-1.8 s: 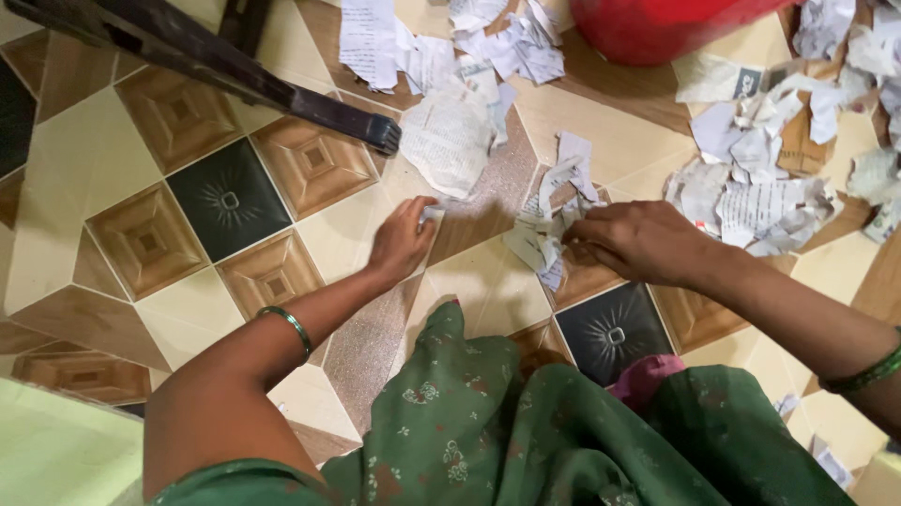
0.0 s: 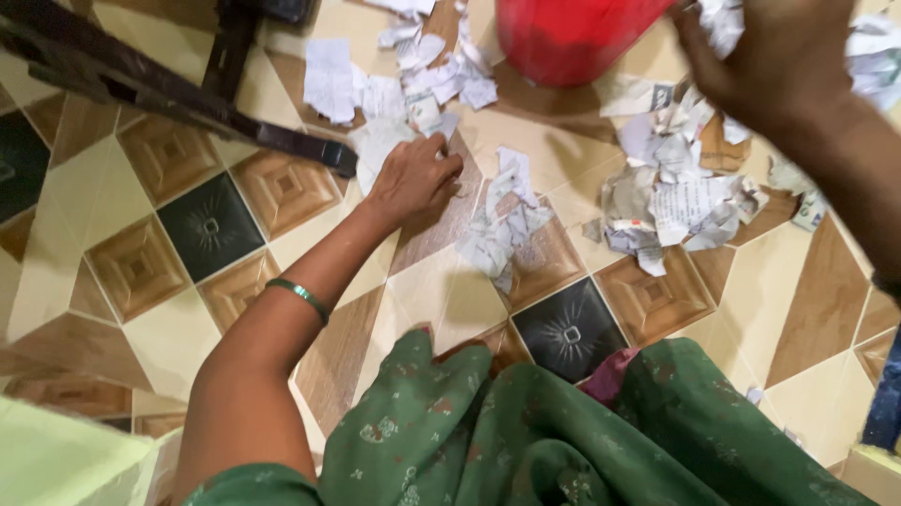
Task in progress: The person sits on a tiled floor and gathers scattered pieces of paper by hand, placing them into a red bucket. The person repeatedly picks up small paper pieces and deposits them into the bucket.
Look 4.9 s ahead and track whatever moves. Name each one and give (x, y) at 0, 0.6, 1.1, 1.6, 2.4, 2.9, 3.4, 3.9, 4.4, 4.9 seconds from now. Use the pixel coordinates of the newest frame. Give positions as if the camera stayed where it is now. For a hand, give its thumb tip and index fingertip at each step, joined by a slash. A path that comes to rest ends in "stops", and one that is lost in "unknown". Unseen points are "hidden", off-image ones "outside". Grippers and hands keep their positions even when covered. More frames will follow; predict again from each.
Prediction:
small folded paper scrap: (442, 129) (599, 88) hidden hidden hidden hidden hidden hidden hidden hidden
white paper strip: (514, 169) (514, 169) (514, 169) (514, 169) (514, 169) (514, 169) (525, 172) (559, 137) hidden hidden
crumpled white paper piece: (507, 225) (507, 225) (507, 225) (507, 225) (507, 225) (507, 225) (507, 225) (507, 225) (507, 225) (528, 212)
left hand: (452, 178)/(450, 167) (602, 87)/(592, 48) (506, 171)/(509, 147) (502, 215)/(498, 202) outside (511, 123)/(499, 88) (504, 221)/(506, 192) (535, 144)/(538, 113) (530, 198)/(531, 175) (522, 217)/(530, 195)
right hand: (676, 32)/(688, 6) (601, 107)/(611, 82) unknown

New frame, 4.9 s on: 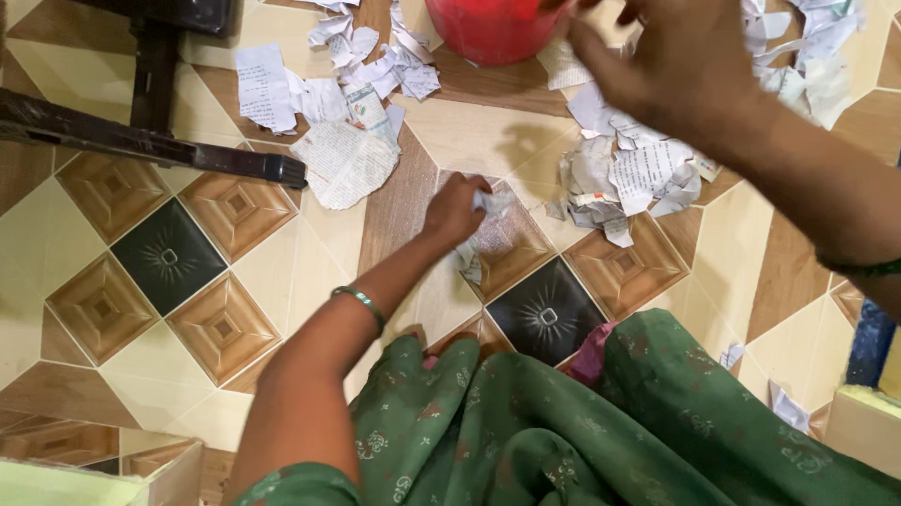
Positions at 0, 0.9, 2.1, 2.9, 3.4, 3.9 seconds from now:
crumpled white paper piece: (487, 204) (520, 193) (589, 223) (595, 189) hidden hidden
left hand: (483, 210)/(487, 186) (515, 138)/(516, 117) (532, 132)/(532, 70) (523, 119)/(527, 97) (473, 118)/(476, 106) (456, 261)/(461, 240)

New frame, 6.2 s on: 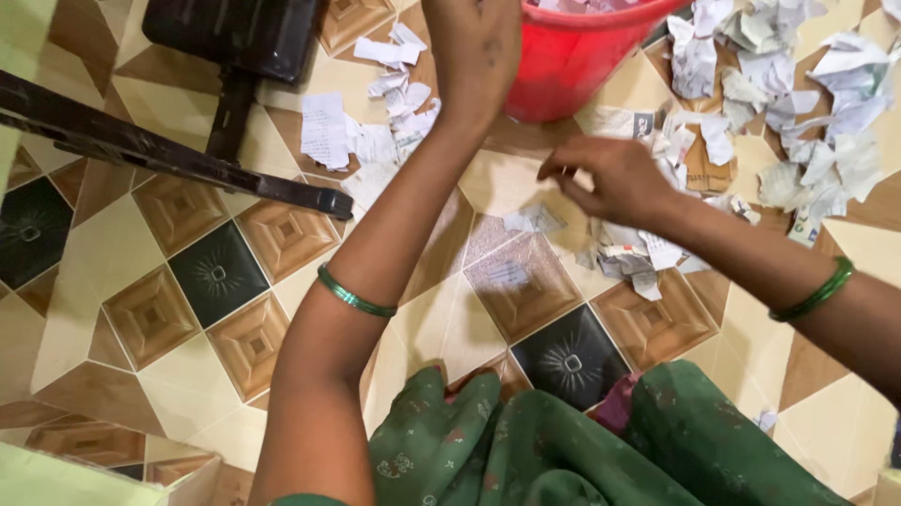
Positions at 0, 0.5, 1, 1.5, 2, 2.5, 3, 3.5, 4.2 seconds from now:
grey-white paper scrap: (532, 219) (521, 215) (533, 236) (535, 216) (527, 199) (536, 201) (533, 224) hidden hidden
small handwritten paper scrap: (507, 275) (507, 275) (507, 275) (507, 275) (498, 260) (492, 161) hidden hidden hidden
newspaper strip with colored print: (406, 153) (406, 153) (406, 153) (406, 153) (406, 153) (406, 153) (406, 153) (406, 153) (416, 132)
right hand: (555, 176)/(547, 175) (545, 208)/(540, 204) (541, 238)/(528, 222) (545, 225)/(550, 216) (528, 223)/(545, 210) (538, 226)/(561, 214) (543, 246)/(544, 229) (636, 13)/(670, 13) (555, 130)/(559, 120)

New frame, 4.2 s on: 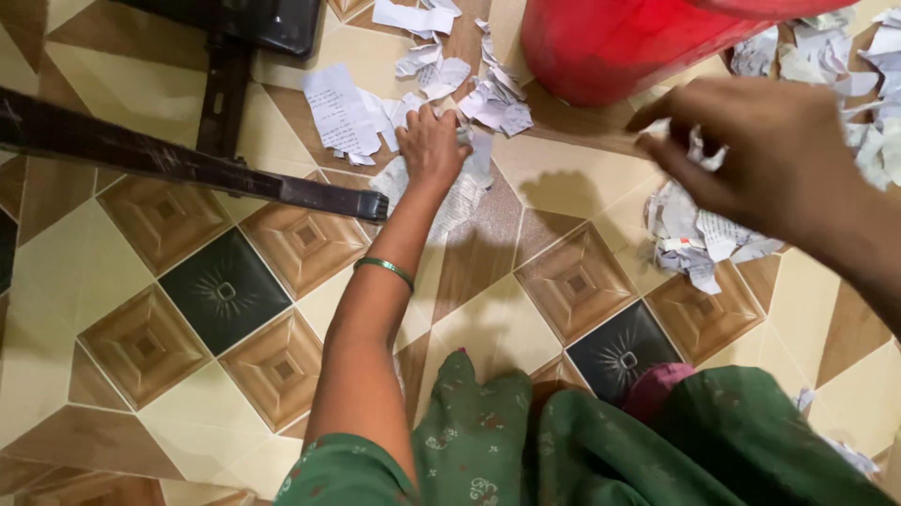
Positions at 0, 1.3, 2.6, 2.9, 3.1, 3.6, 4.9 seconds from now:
newspaper strip with colored print: (456, 126) (671, 126) (772, 55) (760, 80) (676, 143) (542, 312) (397, 301)
large rounded printed paper piece: (453, 194) (453, 194) (453, 194) (453, 194) (453, 194) (453, 194) (392, 188)
left hand: (468, 150)/(449, 122) (595, 97)/(574, 77) (599, 92)/(582, 48) (602, 109)/(591, 67) (577, 171)/(567, 130) (487, 324)/(494, 293) (417, 270)/(413, 259)
right hand: (645, 143)/(650, 130) (640, 103)/(660, 88) unknown

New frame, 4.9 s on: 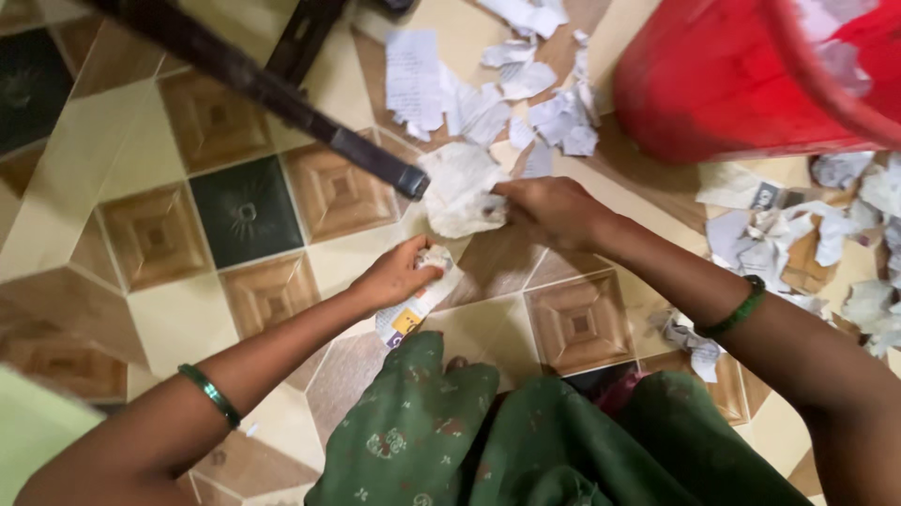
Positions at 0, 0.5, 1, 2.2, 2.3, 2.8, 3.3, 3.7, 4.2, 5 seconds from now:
newspaper strip with colored print: (418, 295) (639, 136) hidden hidden hidden hidden (794, 66) (794, 66) hidden hidden
large rounded printed paper piece: (462, 190) (488, 216) (488, 216) (646, 293) (693, 301) (781, 170) (882, 19) stops
crumpled white handwritten paper: (563, 122) (563, 122) (563, 122) (563, 122) (563, 122) (563, 122) (563, 122) (555, 174) (606, 204) (657, 264)
left hand: (440, 269)/(438, 257) (632, 134)/(604, 65) (591, 41)/(586, 7) (670, 227)/(621, 220) (696, 216)/(641, 220) (563, 191)/(553, 217) (550, 161)/(556, 119) (552, 150)/(550, 142) (602, 155)/(591, 159) (643, 192)/(619, 211)

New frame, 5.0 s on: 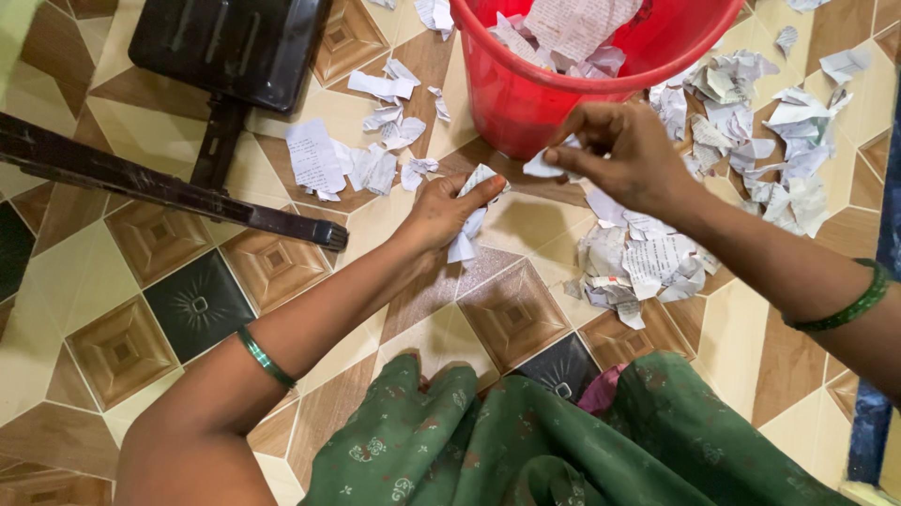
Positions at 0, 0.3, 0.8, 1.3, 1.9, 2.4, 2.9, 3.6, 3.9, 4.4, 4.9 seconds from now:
crumpled white handwritten paper: (474, 204) (479, 206) (487, 185) (478, 158) (525, 126) hidden hidden hidden hidden hidden hidden
folded white paper scrap: (550, 160) (595, 89) (589, 143) (643, 103) hidden hidden hidden hidden hidden hidden hidden
flat pale paper scrap: hidden hidden (410, 289) (410, 289) (410, 289) (410, 289) (407, 241) (508, 100) hidden hidden hidden
small crumpled lined paper: hidden hidden hidden hidden hidden (446, 195) (446, 195) (453, 195) (456, 195) (460, 194) (503, 190)
left hand: (497, 180)/(490, 201) (492, 163)/(484, 202) (493, 146)/(503, 194) (475, 152)/(524, 170) (530, 124)/(524, 156) (444, 178)/(429, 149) (417, 257)/(407, 251) (478, 170)/(490, 170) (446, 218)/(450, 206) (470, 203)/(467, 186) (525, 208)/(521, 180)
right hand: (553, 159)/(556, 153) (589, 74)/(604, 76) (586, 81)/(590, 140) (663, 17)/(638, 94) outside (622, 112)/(623, 110) (532, 199)/(530, 192) (566, 111)/(571, 99) unknown

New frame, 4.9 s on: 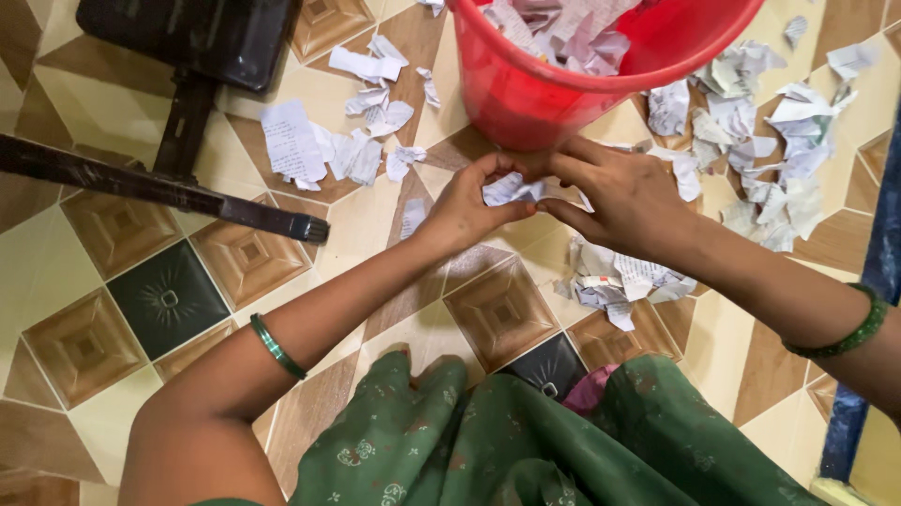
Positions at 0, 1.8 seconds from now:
left hand: (532, 207)/(529, 174) (433, 216)/(427, 193)
right hand: (544, 208)/(537, 177) (712, 123)/(716, 103)

